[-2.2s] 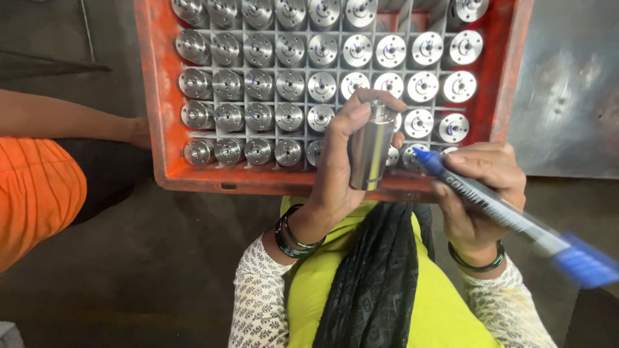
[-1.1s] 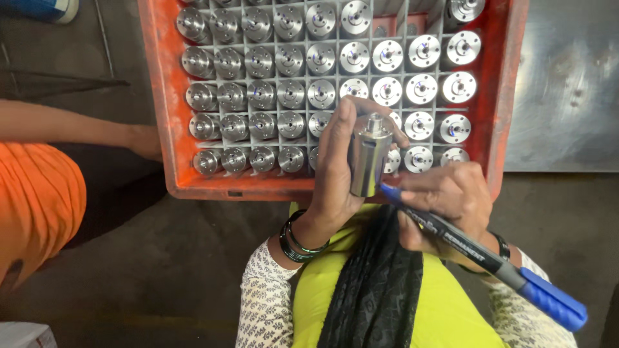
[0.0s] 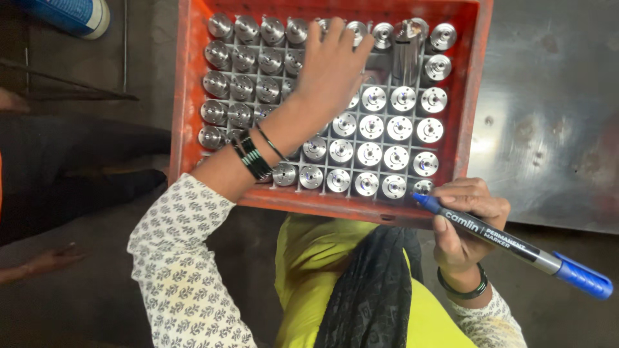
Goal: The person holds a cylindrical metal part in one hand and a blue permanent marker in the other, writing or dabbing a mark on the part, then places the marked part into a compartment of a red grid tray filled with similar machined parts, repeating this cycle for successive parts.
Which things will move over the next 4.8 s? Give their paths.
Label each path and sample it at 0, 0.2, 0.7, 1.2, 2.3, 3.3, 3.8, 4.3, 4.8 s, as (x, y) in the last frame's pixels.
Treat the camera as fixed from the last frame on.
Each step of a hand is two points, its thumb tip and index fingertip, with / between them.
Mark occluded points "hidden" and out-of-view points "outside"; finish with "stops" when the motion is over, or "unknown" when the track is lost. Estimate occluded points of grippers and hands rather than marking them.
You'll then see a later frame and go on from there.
blue permanent marker: (510, 244) (515, 244) (470, 247) (391, 286) (521, 208) (448, 208) (452, 205) (456, 217) (364, 271)
steel cylindrical part: hidden hidden (336, 152) (343, 173) (395, 64) (378, 66) stops
steel cylindrical part: (326, 67) (326, 67) (326, 67) (326, 67) hidden hidden (308, 22) (303, 146) (311, 174)
left hand: (367, 77)/(369, 33) (358, 54)/(362, 14) (320, 125)/(349, 116) (344, 153)/(361, 155) (400, 92)/(392, 44) unknown
right hand: (436, 214)/(462, 202) (439, 212)/(466, 201) (400, 212)/(428, 201) (357, 223)/(368, 220) (490, 180)/(501, 173) (409, 185)/(432, 176) (418, 180)/(438, 170) (412, 178)/(447, 165) (326, 216)/(334, 204)

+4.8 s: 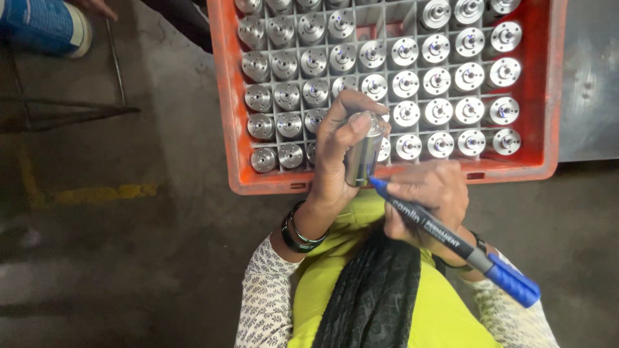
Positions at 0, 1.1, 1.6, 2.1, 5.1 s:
blue permanent marker: (453, 241) (563, 190) (544, 195) (542, 207) (520, 200)
steel cylindrical part: (364, 149) (406, 40) (398, 12) stops
steel cylindrical part: (340, 25) (340, 25) (338, 10) outside (367, 17)
steel cylindrical part: (310, 28) (310, 28) hidden hidden outside
left hand: (358, 116)/(373, 112) (422, 73)/(398, 36) outside outside (307, 6)/outside
right hand: (392, 190)/(403, 176) (491, 149)/(523, 142) (474, 153)/(507, 142) (468, 162)/(497, 150) (453, 155)/(480, 147)

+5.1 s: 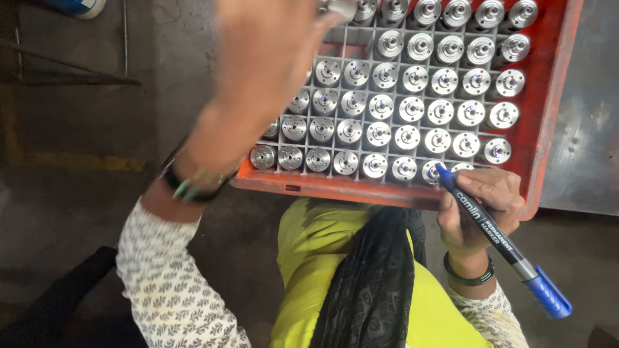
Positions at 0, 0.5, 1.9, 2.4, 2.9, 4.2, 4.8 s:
blue permanent marker: (501, 240) (498, 244) (486, 239) (482, 237) (477, 234) (426, 263) (490, 237)
steel cylindrical part: (337, 10) (358, 145) (360, 121) (357, 43) stops
steel cylindrical part: (301, 38) (301, 38) (301, 38) (299, 24) (296, 9) (357, 160) (353, 52)
left hand: (334, 21)/outside (344, 111)/(370, 114) (370, 119)/(353, 87) (347, 20)/outside (289, 9)/outside (350, 132)/(361, 129) (360, 88)/(330, 40)
right hand: (446, 187)/(472, 184) (436, 200)/(460, 193) (421, 190)/(441, 182) (427, 187)/(453, 179) (423, 184)/(441, 177) (376, 205)/(389, 198) (431, 188)/(452, 181)

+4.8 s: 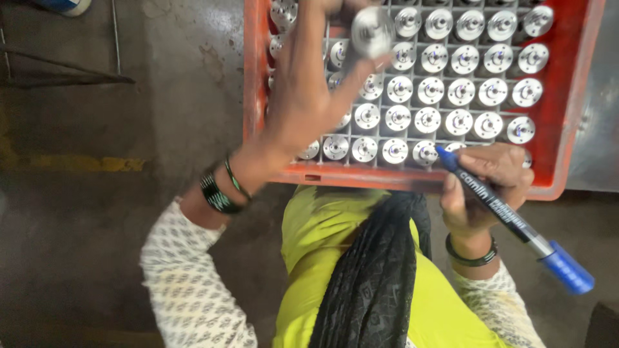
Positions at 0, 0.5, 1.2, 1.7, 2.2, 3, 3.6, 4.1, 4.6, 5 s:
blue permanent marker: (513, 218) (507, 212) (510, 210) (475, 224) (457, 222) (501, 210) (505, 199) (502, 196) (497, 199) (502, 204)
steel cylindrical part: (370, 32) (343, 21) stops
steel cylindrical part: (283, 12) (301, 40) (326, 80) (364, 137) (367, 139) (343, 92) (306, 22) stops
steel cylindrical part: (278, 46) (278, 46) (278, 46) (278, 46) (278, 46) (278, 46) hidden hidden (267, 20) (359, 116)
right hand: (449, 172)/(471, 164) (444, 166)/(472, 157) (447, 166)/(476, 158) (406, 180)/(414, 168) (392, 172)/(405, 160) (439, 165)/(462, 155) (443, 155)/(470, 145) (440, 154)/(467, 144) (435, 157)/(463, 148) (440, 160)/(469, 151)

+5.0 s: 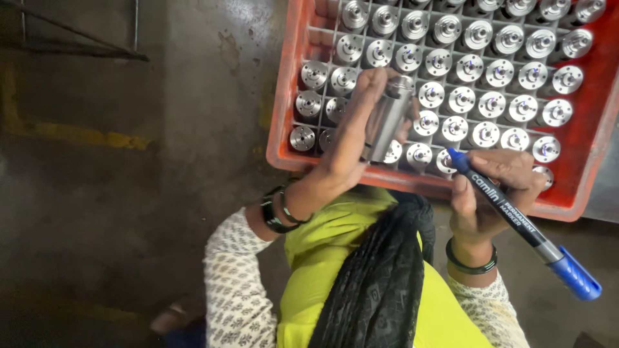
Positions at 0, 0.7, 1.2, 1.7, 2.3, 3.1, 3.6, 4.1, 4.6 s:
blue permanent marker: (522, 223) (470, 234) (470, 248) (473, 236) (523, 223) (519, 224) (514, 221) (518, 219) (476, 241)
steel cylindrical part: (387, 118) (392, 128) (395, 139) (392, 138) (380, 133) (330, 14) (329, 10) stops
steel cylindrical part: (349, 48) (349, 48) (349, 48) (349, 48) (349, 48) (349, 48) (343, 58) (332, 74) (389, 134)
left hand: (375, 86)/(395, 86) (398, 107)/(396, 92) (394, 109)/(401, 101) (379, 93)/(393, 98) (373, 99)/(384, 91) (326, 9)/outside (363, 60)/(382, 15) (330, 56)/(350, 38) (392, 107)/(399, 101)
right hand: (464, 172)/(494, 166) (422, 180)/(441, 168) (403, 186)/(422, 177) (409, 176)/(433, 171) (460, 167)/(488, 164) (458, 168)/(486, 162) (452, 166)/(482, 162) (454, 167)/(481, 163) (413, 177)/(432, 169)

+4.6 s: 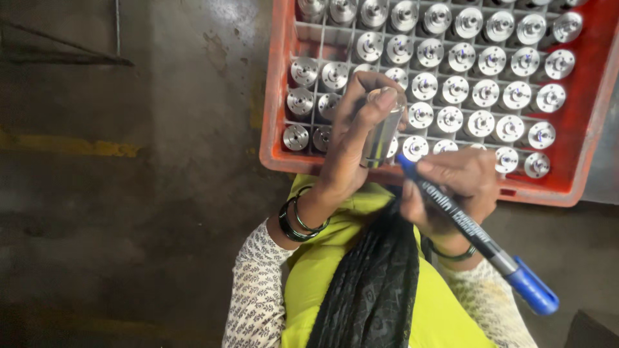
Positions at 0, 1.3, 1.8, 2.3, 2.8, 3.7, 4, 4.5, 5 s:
blue permanent marker: (475, 233) (501, 213) (502, 215) (494, 218) (509, 225) (476, 222) (464, 235) (460, 221) (515, 209)
steel cylindrical part: (382, 129) (356, 76) (310, 42) (311, 35) (311, 35) (311, 35) (311, 35) (311, 35) hidden
steel cylindrical part: (368, 46) (368, 46) (368, 46) (373, 71) (377, 97) (379, 127) (385, 136) (377, 130) (369, 35)
left hand: (383, 100)/(390, 94) (372, 78)/(353, 43) (293, 42)/(302, 37) (373, 57)/(390, 11) (379, 84)/(392, 60) (394, 113)/(388, 99) (375, 107)/(387, 94) (364, 87)/(377, 90) (378, 62)/(370, 22)
right hand: (408, 171)/(427, 162) (437, 162)/(460, 155) (445, 163)/(474, 156) (440, 163)/(471, 159) (444, 172)/(474, 165) (410, 162)/(435, 152) (399, 173)/(423, 160) (402, 168)/(419, 159) (460, 154)/(488, 149)

